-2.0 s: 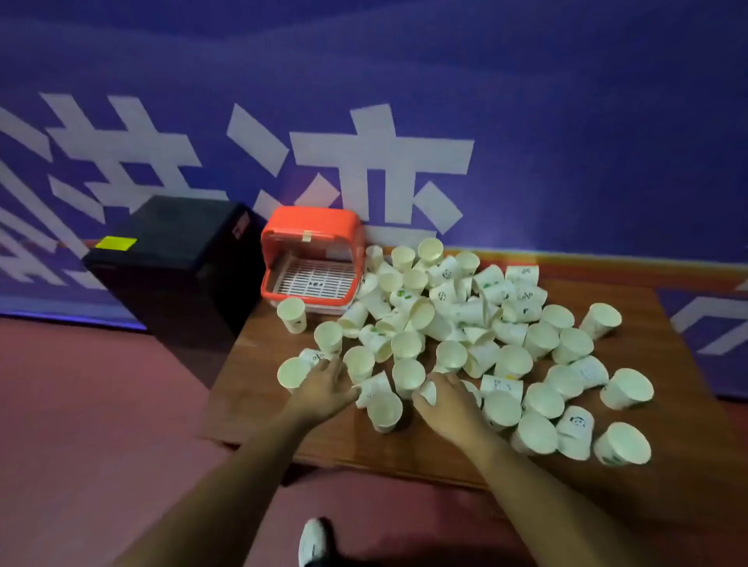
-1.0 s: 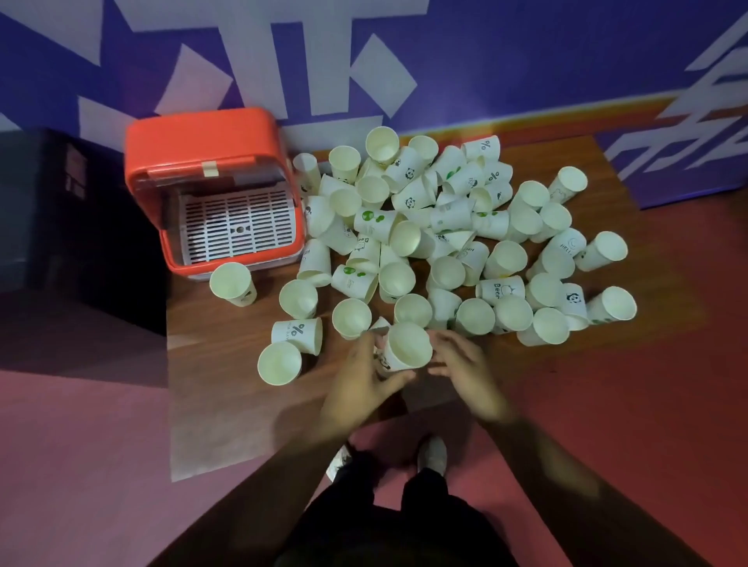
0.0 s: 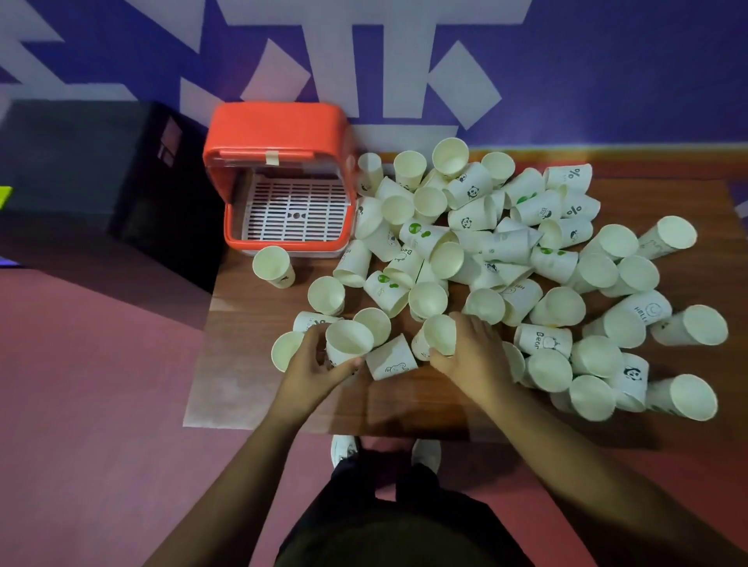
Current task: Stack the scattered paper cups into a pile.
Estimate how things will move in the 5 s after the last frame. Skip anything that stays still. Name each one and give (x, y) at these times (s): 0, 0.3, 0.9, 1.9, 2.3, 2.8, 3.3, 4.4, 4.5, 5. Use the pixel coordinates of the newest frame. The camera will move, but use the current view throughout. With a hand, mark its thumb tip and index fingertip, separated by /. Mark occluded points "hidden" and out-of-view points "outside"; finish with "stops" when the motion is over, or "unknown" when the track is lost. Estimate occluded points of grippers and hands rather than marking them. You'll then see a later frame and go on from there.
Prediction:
panda paper cup (stack base): (347, 344) (356, 348) (331, 365) (307, 391) (287, 390) (216, 384) (210, 358) (272, 353) (277, 353) (348, 339)
white paper cup with black print: (436, 337) (409, 317) hidden hidden hidden hidden hidden hidden hidden hidden
white paper cup with line drawing: (392, 358) (392, 358) (392, 358) (346, 365) (293, 358) hidden hidden hidden hidden hidden
panda paper cup: (288, 351) (288, 351) (288, 351) (288, 351) (288, 351) (292, 352) (279, 305) hidden hidden hidden
left hand: (364, 362)/(344, 330) (375, 369)/(354, 328) (343, 384)/(336, 353) (316, 412)/(310, 371) (280, 381)/(292, 362) (204, 369)/(224, 363) (206, 360)/(217, 334) (261, 341)/(278, 331) (270, 344)/(286, 333) (353, 330)/(359, 315)
right hand: (432, 356)/(452, 326) (425, 323)/(438, 287) (368, 351)/(377, 334) (362, 364)/(364, 369) (290, 363)/(289, 348) (293, 372)/(293, 353) (286, 306)/(284, 307) (373, 351)/(371, 349) (367, 342)/(370, 338) (386, 312)/(381, 317)

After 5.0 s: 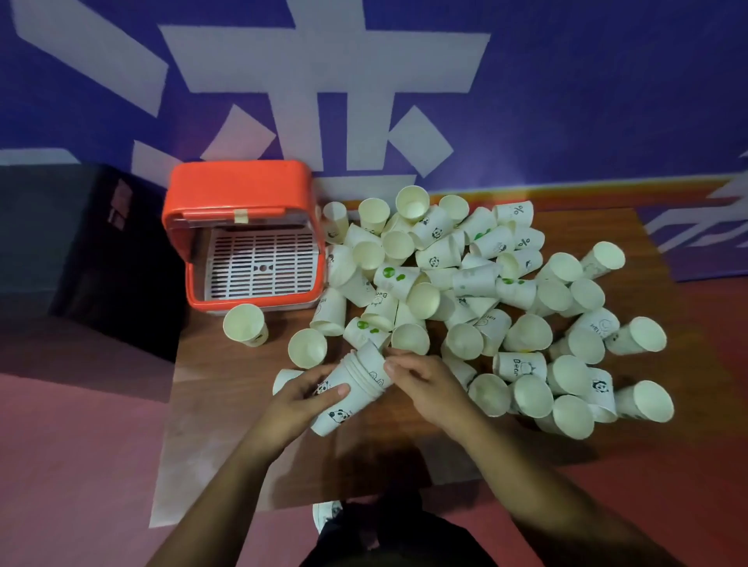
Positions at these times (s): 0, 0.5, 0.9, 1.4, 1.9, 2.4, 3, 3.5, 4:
panda paper cup (stack base): (344, 397) (334, 386) (328, 400) (376, 422) (416, 422) (437, 425) (481, 428) (492, 433) (501, 430)
white paper cup: (409, 339) (407, 342) (399, 350) (415, 383) hidden hidden hidden hidden hidden
left hand: (350, 389)/(351, 369) (336, 375)/(336, 368) (329, 389)/(331, 379) (382, 419)/(381, 395) (420, 416)/(421, 401) (441, 423)/(436, 406) (490, 441)/(477, 405) (504, 448)/(480, 413) (504, 455)/(500, 413)
right hand: (383, 365)/(375, 369) (412, 366)/(416, 356) (401, 374)/(404, 370) (417, 397)/(438, 358) (478, 410)/(508, 372) (485, 407)/(503, 367) (520, 411)/(512, 394) (555, 424)/(577, 403) (593, 412)/(593, 401)

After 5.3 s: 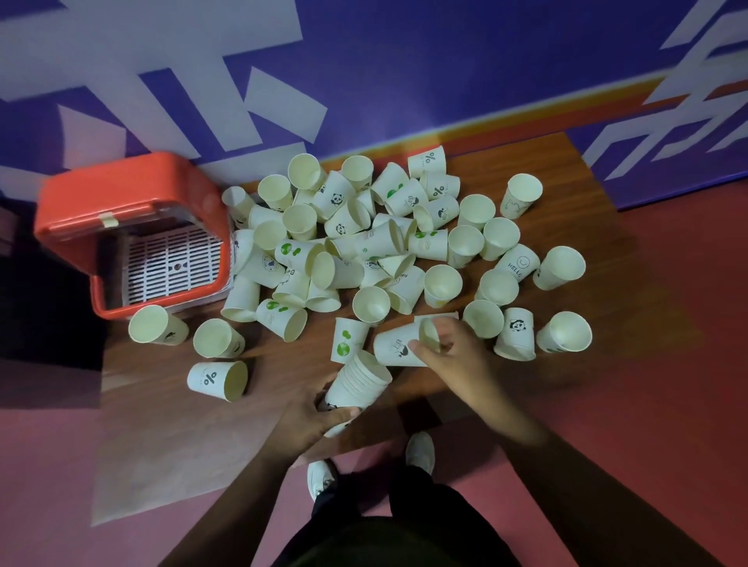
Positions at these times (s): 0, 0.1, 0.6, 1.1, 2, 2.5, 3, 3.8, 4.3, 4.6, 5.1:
panda paper cup (stack base): (354, 389) (356, 389) (373, 395) (368, 391) (307, 391) (282, 374) (305, 372) (287, 389) (242, 412) (179, 446) (108, 434)
paper cup with Beer print: (437, 318) (437, 318) (437, 318) (436, 344) hidden hidden hidden hidden hidden hidden hidden
white paper cup: (370, 305) (370, 305) (370, 305) (370, 305) (370, 306) (376, 297) (322, 347) hidden hidden hidden hidden
paper cup with green print: (348, 340) (348, 340) (348, 340) (348, 340) (348, 340) (348, 340) (348, 340) (337, 335) (250, 382) hidden hidden
left hand: (360, 411)/(354, 376) (361, 409)/(354, 373) (375, 420)/(368, 383) (376, 413)/(365, 391) (315, 420)/(301, 385) (284, 402)/(278, 366) (304, 402)/(299, 363) (292, 414)/(282, 394) (253, 441)/(238, 408) (195, 478)/(177, 448) (114, 467)/(105, 436)
right hand: (409, 343)/(425, 327) (400, 346)/(410, 330) (416, 358)/(427, 357) (451, 353)/(453, 361) (367, 331)/(367, 310) (375, 315)/(380, 310) (311, 358)/(323, 357) (347, 322)/(346, 318) (250, 388)/(252, 368) (227, 380)/(238, 388) (228, 380)/(238, 377)

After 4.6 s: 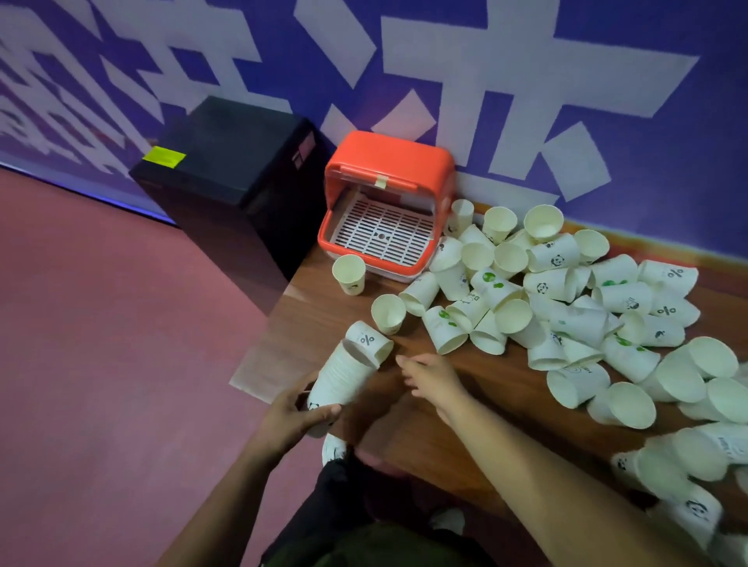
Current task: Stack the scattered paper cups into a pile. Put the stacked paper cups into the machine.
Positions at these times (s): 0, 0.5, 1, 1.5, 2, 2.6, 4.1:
panda paper cup (stack base): (339, 380) (291, 332) (306, 316) (307, 307) (290, 300) (286, 292) (352, 210)
paper cup with percent sign: (369, 343) (368, 348) (349, 306) (333, 292) hidden hidden hidden
white paper cup with black print: (349, 274) (349, 274) (349, 274) (349, 274) (346, 273) (341, 255) hidden
left hand: (337, 413)/(336, 380) (283, 359)/(289, 332) (296, 336)/(309, 311) (295, 333)/(304, 303) (283, 321)/(286, 303) (282, 310)/(285, 293) (347, 233)/(349, 207)
right hand: (397, 355)/(399, 367) (381, 351)/(386, 353) (358, 316)/(360, 318) (307, 292)/(336, 261) (332, 278)/(351, 247) (335, 247)/(358, 227) (355, 225)/(359, 204)

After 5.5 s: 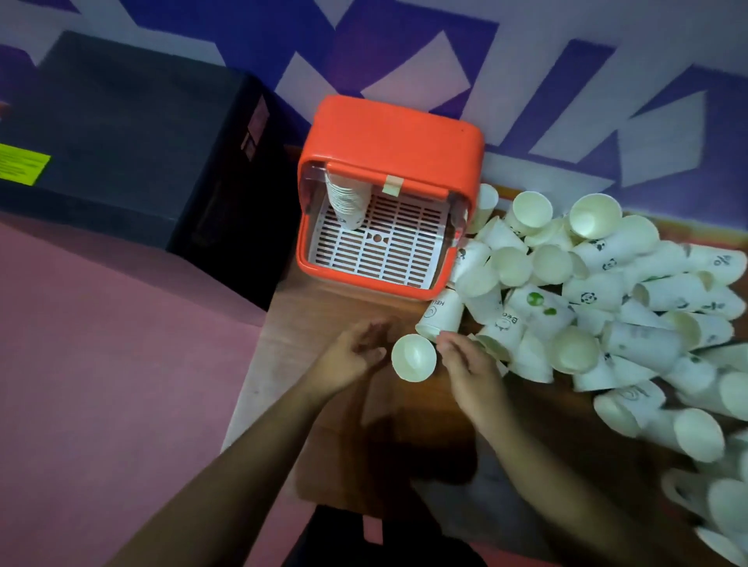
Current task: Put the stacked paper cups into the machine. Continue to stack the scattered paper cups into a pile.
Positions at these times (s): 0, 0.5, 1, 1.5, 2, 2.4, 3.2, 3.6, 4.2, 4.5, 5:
white paper cup (stack base): (414, 358) (440, 401) (432, 400) (445, 410) (468, 387) (474, 381) (495, 394) (497, 396) (478, 396) (485, 403) (482, 413)
paper cup with green print: (478, 363) (478, 363) (481, 364) (492, 398) hidden hidden hidden hidden hidden hidden hidden
white paper cup: (575, 351) (575, 351) (575, 351) (575, 351) (575, 351) (569, 353) (548, 387) hidden hidden hidden hidden
white paper cup with faint print: hidden hidden hidden hidden hidden hidden (593, 377) (593, 377) (616, 398) (572, 425) hidden
left hand: (379, 353)/(387, 327) (440, 430)/(440, 380) (437, 429)/(438, 383) (471, 434)/(466, 375) (492, 411)/(480, 363) (503, 399)/(486, 357) (512, 418)/(514, 369) (514, 417)/(509, 367) (491, 415)/(496, 370) (497, 434)/(509, 383) (491, 448)/(499, 391)
right hand: (444, 343)/(436, 335) (475, 400)/(465, 399) (497, 380)/(495, 377) (513, 422)/(511, 415) (564, 357)/(562, 361) (592, 392)/(595, 370) (553, 407)/(558, 375) (608, 389)/(602, 403) (628, 409)/(620, 421) (595, 436)/(599, 437) (567, 425)/(565, 412)

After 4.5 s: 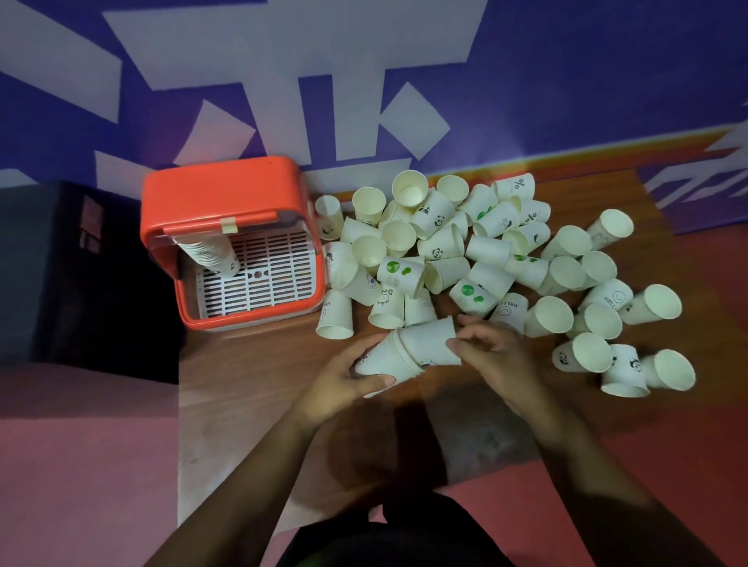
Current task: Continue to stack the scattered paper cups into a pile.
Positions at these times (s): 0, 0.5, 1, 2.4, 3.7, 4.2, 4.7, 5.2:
white paper cup (stack base): (383, 365) (375, 374) (425, 376) (501, 347) (446, 343) (380, 344) (389, 344) (378, 343)
paper cup with smiley print: (510, 313) (510, 313) (505, 314) (498, 338) hidden hidden hidden hidden
paper cup with green print: (401, 274) (401, 274) (401, 274) (401, 274) (401, 274) (403, 271) (423, 321) hidden
left hand: (390, 381)/(388, 338) (378, 391)/(377, 347) (435, 389)/(416, 352) (502, 368)/(505, 331) (454, 369)/(435, 334) (395, 364)/(366, 336) (394, 375)/(384, 334) (392, 365)/(367, 336)
right hand: (447, 344)/(448, 343) (424, 345)/(429, 339) (512, 334)/(521, 323) (531, 332)/(519, 322) (472, 298)/(471, 294) (420, 283)/(420, 290) (443, 329)/(447, 327) (422, 309)/(422, 289)

